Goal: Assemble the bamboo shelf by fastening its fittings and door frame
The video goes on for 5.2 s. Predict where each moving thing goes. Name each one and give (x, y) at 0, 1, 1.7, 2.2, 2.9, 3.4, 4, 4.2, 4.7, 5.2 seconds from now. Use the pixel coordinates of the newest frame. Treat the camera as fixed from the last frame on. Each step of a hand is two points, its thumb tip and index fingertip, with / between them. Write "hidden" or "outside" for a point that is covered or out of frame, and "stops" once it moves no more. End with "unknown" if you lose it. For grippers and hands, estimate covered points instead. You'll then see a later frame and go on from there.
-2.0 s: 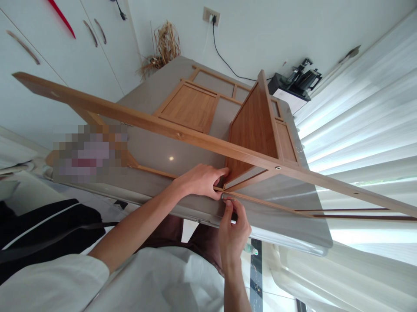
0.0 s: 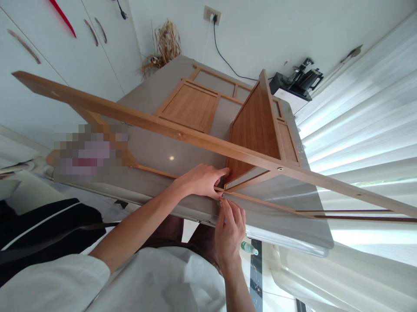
right hand: (224, 208)/(219, 199) (226, 206)/(225, 197) stops

